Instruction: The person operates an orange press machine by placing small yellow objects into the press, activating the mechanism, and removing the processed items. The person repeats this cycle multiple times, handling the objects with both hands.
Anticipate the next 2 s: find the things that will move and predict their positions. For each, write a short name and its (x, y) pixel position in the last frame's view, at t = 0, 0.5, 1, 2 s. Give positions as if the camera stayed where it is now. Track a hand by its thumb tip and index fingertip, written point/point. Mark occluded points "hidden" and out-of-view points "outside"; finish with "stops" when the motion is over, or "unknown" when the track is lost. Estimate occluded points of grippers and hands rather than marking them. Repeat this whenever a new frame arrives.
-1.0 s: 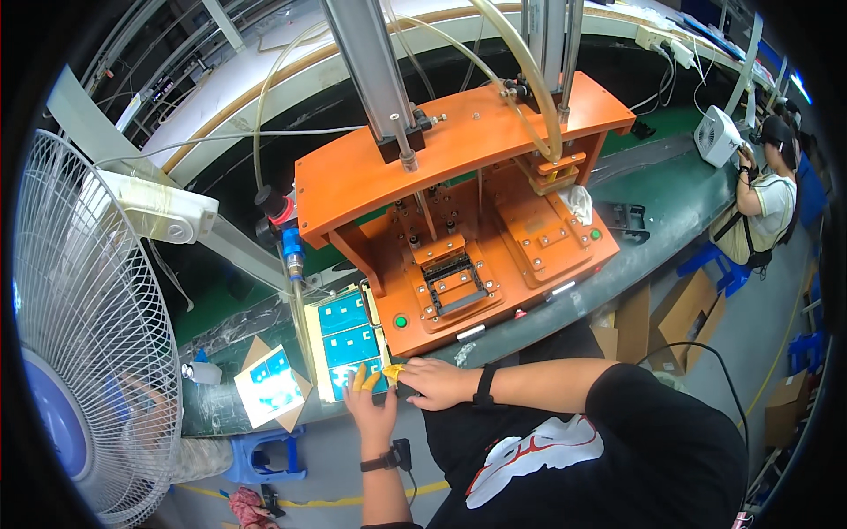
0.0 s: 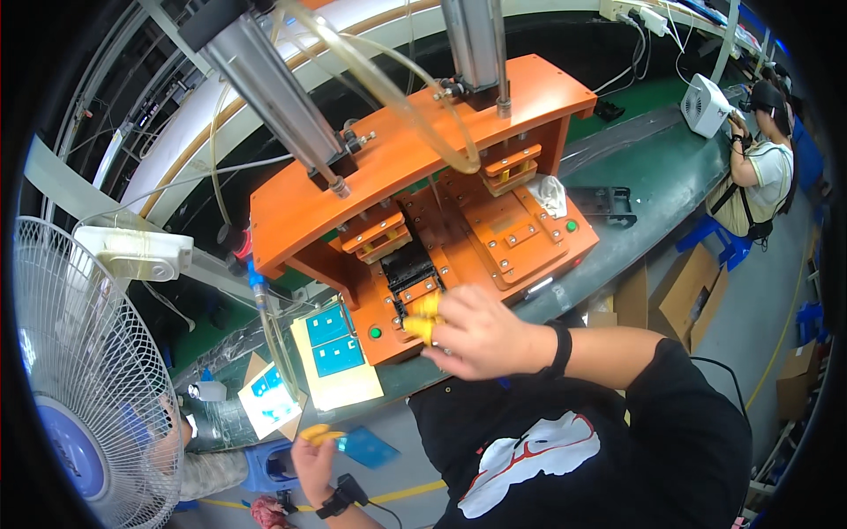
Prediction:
black plastic housing with blue film: (412, 279) (464, 294) (623, 206) (565, 127)
blue adhesive film piece: (367, 447) (408, 327) (382, 261) (392, 281)
left hand: (331, 441)/(323, 426) (372, 309)/(364, 292) (350, 256)/(345, 245) (369, 323)/(350, 299)
right hand: (431, 350)/(439, 337) (541, 312)/(534, 292) (683, 239)/(674, 232) (580, 139)/(576, 132)

